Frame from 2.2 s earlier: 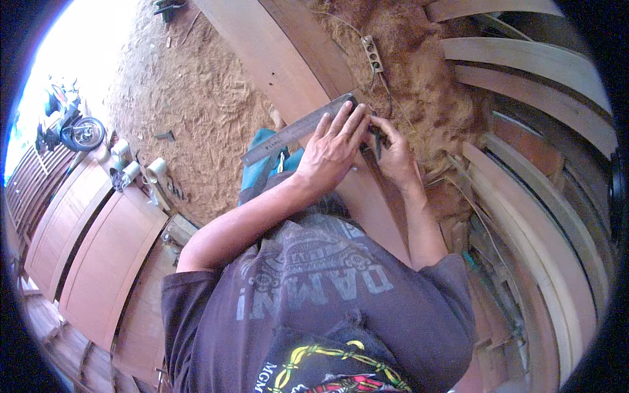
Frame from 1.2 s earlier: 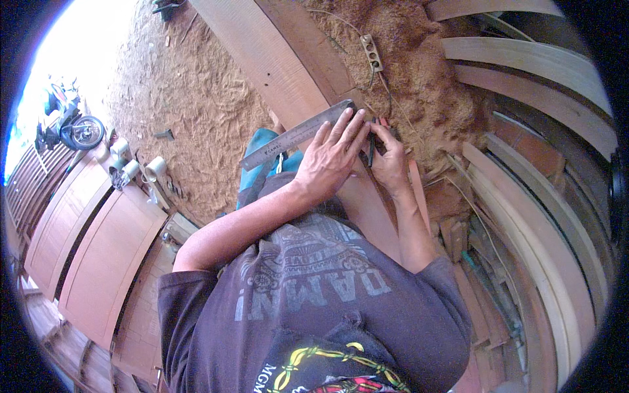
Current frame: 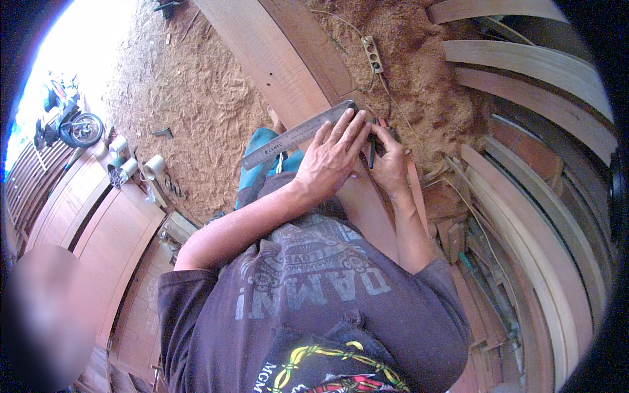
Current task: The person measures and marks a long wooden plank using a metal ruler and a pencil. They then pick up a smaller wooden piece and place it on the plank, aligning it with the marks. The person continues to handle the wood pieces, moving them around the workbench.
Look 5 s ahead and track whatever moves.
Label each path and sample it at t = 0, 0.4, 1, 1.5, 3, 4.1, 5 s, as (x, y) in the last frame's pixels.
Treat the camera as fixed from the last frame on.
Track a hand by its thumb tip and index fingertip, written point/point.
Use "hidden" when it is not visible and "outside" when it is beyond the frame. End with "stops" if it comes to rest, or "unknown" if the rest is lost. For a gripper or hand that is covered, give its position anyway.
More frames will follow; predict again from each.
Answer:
metal try square: (305, 131) (303, 131) (301, 132) (303, 126) (427, 188) (360, 214) (385, 220)
dark blue pencil: (371, 151) (378, 99) (347, 90) (376, 124) (448, 240) (401, 228) (433, 238)
left hand: (354, 170)/(366, 124) (353, 158)/(364, 126) (353, 158)/(361, 134) (349, 166)/(361, 117) (350, 242)/(351, 231) (372, 199)/(371, 166) (372, 227)/(373, 222)
right hand: (362, 142)/(364, 125) (358, 100)/(355, 94) (331, 101)/(332, 97) (364, 119)/(362, 107) (448, 232)/(449, 218) (391, 223)/(396, 211) (420, 230)/(423, 219)

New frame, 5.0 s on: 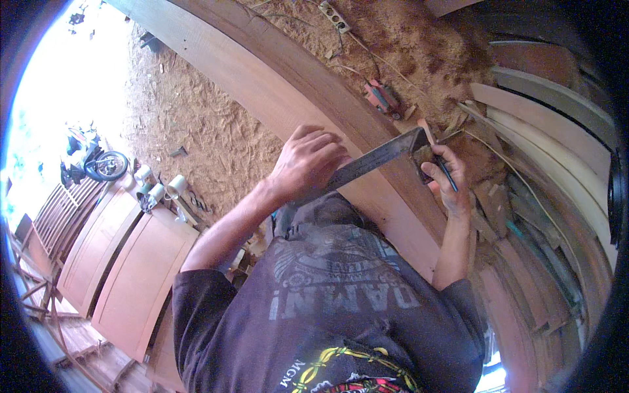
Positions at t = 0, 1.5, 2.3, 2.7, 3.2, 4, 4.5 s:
metal try square: (371, 161) (306, 139) stops
dark blue pencil: (445, 173) (374, 145) (376, 144) (376, 145) (381, 92) (311, 90) (335, 83)
left hand: (342, 163)/(339, 154) (358, 165)/(363, 120) unknown
right hand: (422, 163)/(425, 150) (366, 133)/(364, 116) (367, 134)/(365, 116) (366, 133)/(366, 116) (359, 93)/(353, 88) (305, 104)/(314, 97) (325, 90)/(330, 86)

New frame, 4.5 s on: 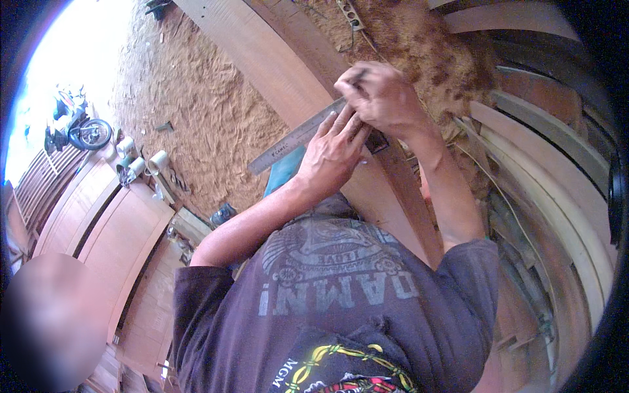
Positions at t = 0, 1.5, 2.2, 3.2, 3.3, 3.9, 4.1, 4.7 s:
metal try square: (309, 130) (311, 135) (314, 135) (313, 138) (313, 135) (311, 131) (324, 162) (329, 163)
dark blue pencil: (356, 81) (386, 150) (389, 149) (357, 91) (357, 88) (390, 144) (402, 174) (397, 177)
right hand: (344, 86)/(349, 83) (371, 139)/(375, 123) (373, 140)/(377, 123) (340, 101)/(346, 97) (337, 101)/(342, 97) (376, 137)/(377, 118) (389, 162)/(391, 144) (386, 169)/(388, 151)

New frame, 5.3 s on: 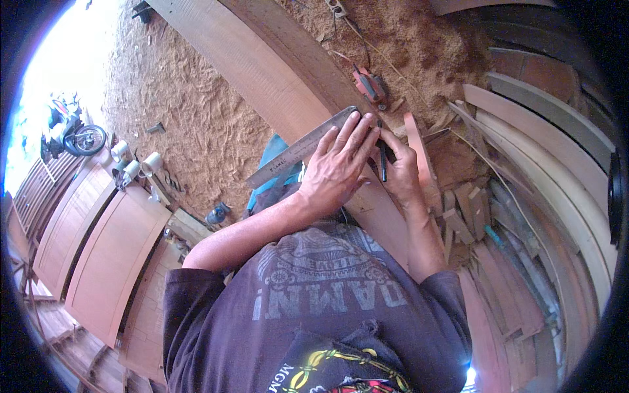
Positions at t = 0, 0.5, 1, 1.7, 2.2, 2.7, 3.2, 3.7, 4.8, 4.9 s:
metal try square: (306, 144) (306, 144) (306, 145) (307, 144) (306, 144) (306, 145) (306, 145) (317, 157) (309, 149) (310, 148)
dark blue pencil: (382, 157) (383, 156) (383, 156) (382, 155) (415, 116) (339, 100) (364, 94) (400, 172) (386, 157) (386, 157)
right hand: (367, 147)/(371, 128) (367, 148)/(372, 129) (366, 148)/(371, 128) (367, 147)/(372, 126) (388, 113)/(383, 101) (328, 110)/(335, 103) (353, 101)/(353, 94) (383, 160)/(382, 141) (375, 149)/(375, 130) (375, 149)/(375, 130)

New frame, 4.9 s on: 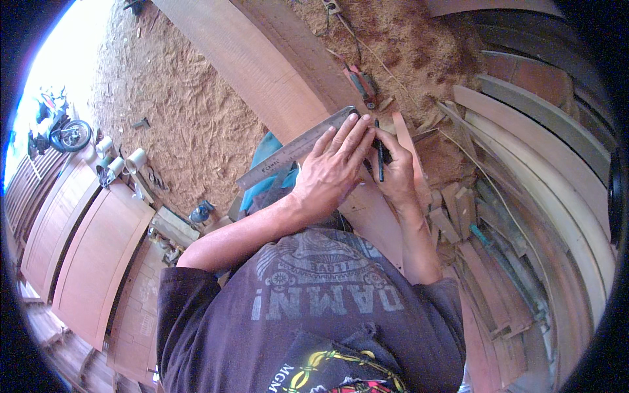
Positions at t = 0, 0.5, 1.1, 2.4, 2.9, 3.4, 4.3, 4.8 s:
metal try square: (301, 144) (301, 145) (302, 144) (301, 139) (333, 146) (245, 178) (216, 149) (175, 120)
dark blue pencil: (379, 154) (380, 155) (381, 156) (382, 81) (412, 178) (312, 220) (337, 199) (328, 210)
left hand: (359, 182)/(371, 131) (359, 182)/(372, 131) (361, 181)/(372, 131) (360, 171)/(371, 128) (347, 220)/(348, 193) (233, 185)/(247, 187) (205, 157)/(213, 158) (170, 155)/(171, 137)

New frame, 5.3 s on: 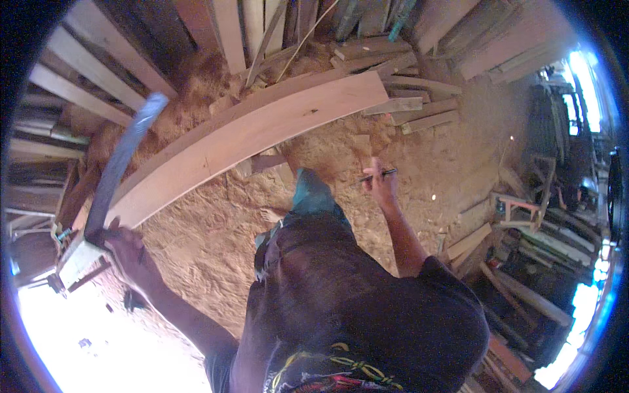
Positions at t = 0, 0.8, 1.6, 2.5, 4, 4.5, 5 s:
metal try square: (116, 169) (355, 117) (372, 110) (371, 112) (357, 115) stops
dark blue pencil: (378, 175) (419, 145) (410, 124) (393, 98) (409, 127) (401, 108) (400, 109)
left hand: (106, 240)/(116, 217) (340, 96)/(328, 89) (358, 96)/(348, 87) (355, 96)/(347, 88) (342, 101)/(337, 89) (344, 99)/(340, 87) (345, 101)/(336, 91)
right hand: (374, 161)/(365, 168) (416, 134)/(410, 137) (405, 114)/(400, 119) (384, 95)/(384, 88) (398, 125)/(399, 119) (391, 106)/(392, 99) (390, 105)/(391, 100)

